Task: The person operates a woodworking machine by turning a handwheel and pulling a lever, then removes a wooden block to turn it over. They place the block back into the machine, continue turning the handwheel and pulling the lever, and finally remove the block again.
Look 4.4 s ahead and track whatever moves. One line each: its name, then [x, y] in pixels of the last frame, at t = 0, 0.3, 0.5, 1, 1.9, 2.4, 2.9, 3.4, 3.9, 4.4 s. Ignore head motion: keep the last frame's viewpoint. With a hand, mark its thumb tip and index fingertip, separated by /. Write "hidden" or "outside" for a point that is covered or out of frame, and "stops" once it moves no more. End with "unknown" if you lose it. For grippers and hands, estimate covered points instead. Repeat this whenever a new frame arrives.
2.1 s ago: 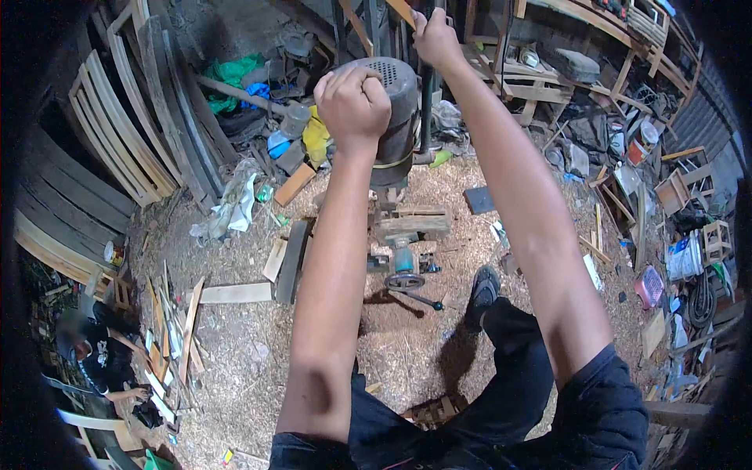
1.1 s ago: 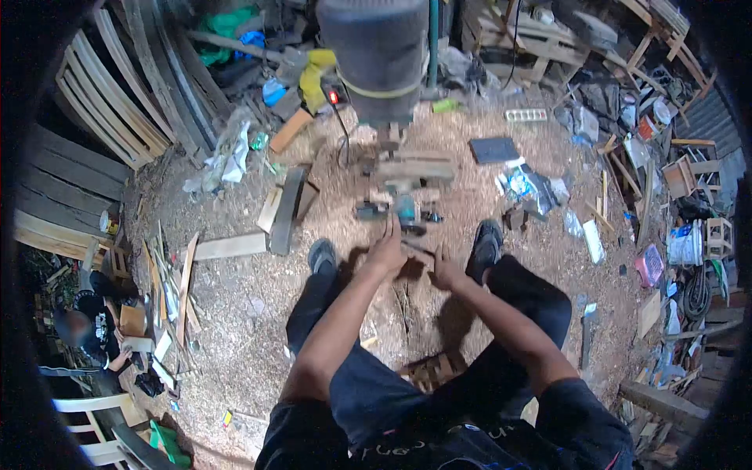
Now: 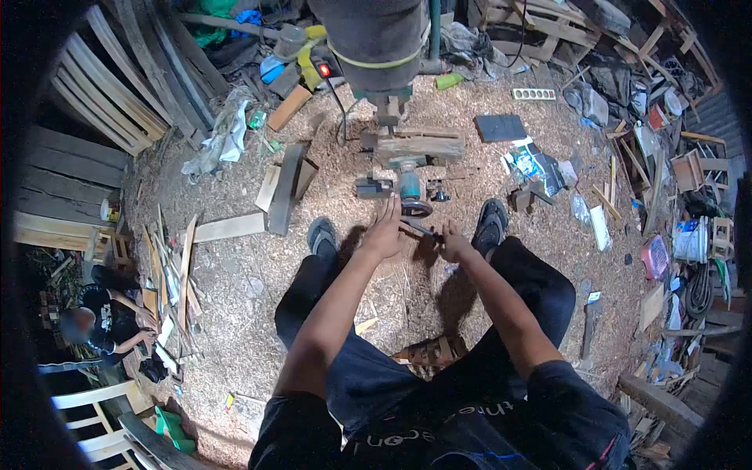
long green lever with black grip: [435, 29] [435, 29] [435, 29] outside [453, 12] [476, 76] [456, 105] [454, 116] [444, 162] outside
left hand: [399, 231]/[393, 195] [346, 138]/[324, 111] [321, 12]/outside outside outside outside outside outside outside outside
right hand: [439, 249]/[447, 222] [453, 142]/[464, 128] [446, 28]/[461, 10] outside outside [506, 46]/[467, 66] [482, 121]/[466, 140] [463, 131]/[469, 176] [440, 231]/[445, 245] outside

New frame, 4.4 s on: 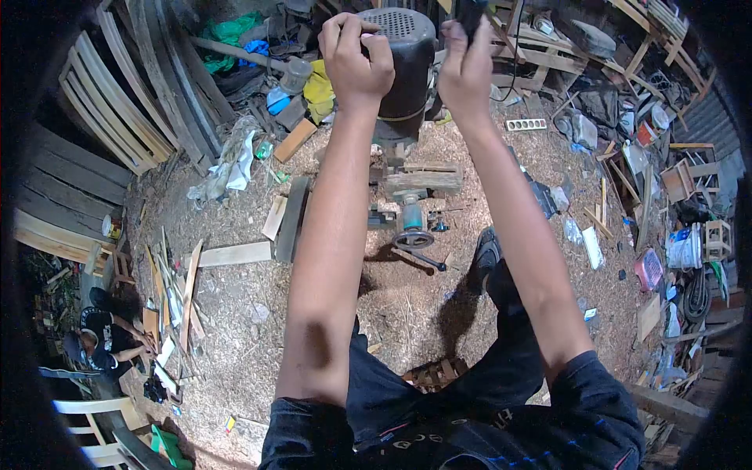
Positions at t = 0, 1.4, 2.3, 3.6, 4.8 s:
long green lever with black grip: [452, 53] [437, 21] [437, 21] [437, 21] [442, 39]
left hand: [374, 35]/[374, 29] [356, 90]/[331, 67] [407, 267]/[394, 229] [386, 192]/[373, 171] [386, 7]/[383, 8]
right hand: [459, 28]/[461, 14] [446, 62]/[450, 62] [435, 294]/[442, 264] [456, 193]/[468, 172] outside

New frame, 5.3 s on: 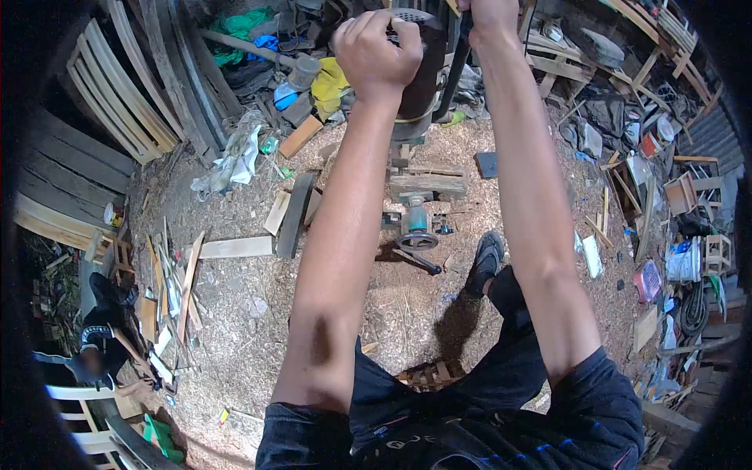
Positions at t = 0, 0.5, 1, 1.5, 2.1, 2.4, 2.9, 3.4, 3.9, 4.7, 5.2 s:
long green lever with black grip: [456, 65] [464, 80] [477, 129] [463, 164] [449, 190] [452, 181] [443, 201] [443, 201] [476, 75] [448, 62] [446, 66]
left hand: [402, 19]/[396, 16] [400, 26]/[396, 26] [401, 35]/[400, 35] [401, 41]/[399, 40] [400, 48]/[396, 44] [403, 44]/[395, 41] [405, 55]/[399, 54] [400, 56]/[397, 56] [402, 25]/[393, 29] outside/[387, 17] [364, 50]/[347, 29]
right hand: outside [493, 8]/[473, 26] [495, 108]/[481, 136] [479, 204]/[471, 211] [457, 257]/[449, 269] [446, 221]/[469, 187] [435, 256]/[453, 235] [436, 254]/[453, 234] [507, 39]/[475, 51] [442, 1]/outside [455, 123]/[459, 118]

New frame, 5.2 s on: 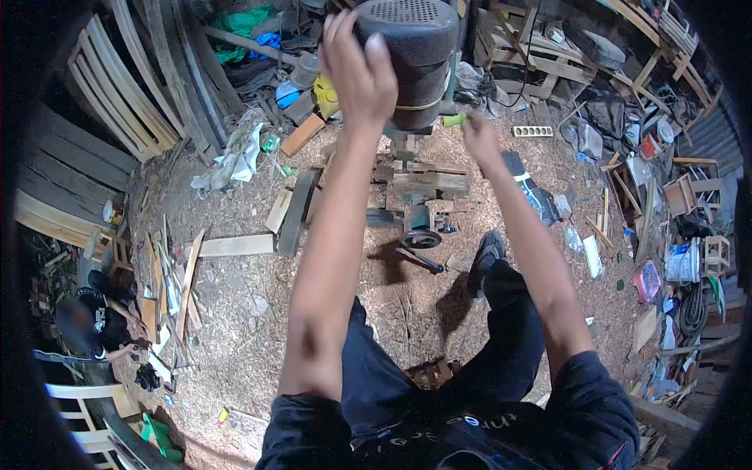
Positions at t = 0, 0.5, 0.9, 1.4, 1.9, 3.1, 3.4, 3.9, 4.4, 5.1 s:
long green lever with black grip: [456, 53] [456, 53] [456, 53] [456, 53] [456, 53] [456, 53] [456, 53] [456, 53] [456, 53] [452, 32]
metal crank handle with black ball knob: [419, 257] [419, 257] [419, 257] [419, 257] [422, 258] [409, 257] [394, 259] stops
round metal handwheel: [421, 239] [421, 236] [423, 239] [406, 236] stops
left hand: [377, 45]/[361, 24] [407, 246]/[409, 223] [405, 261]/[406, 239] [390, 297]/[384, 279] [405, 277]/[390, 258] [380, 237]/[389, 230] [361, 235]/[380, 231] [354, 254]/[368, 252] [351, 72]/[346, 57] outside
right hand: [461, 122]/[464, 117] [429, 246]/[431, 228] [439, 256]/[442, 238] [456, 267]/[458, 263] [438, 265]/[448, 255] [411, 262]/[416, 264] [389, 262]/[396, 261] [385, 263]/[391, 266] [455, 88]/[457, 88] outside

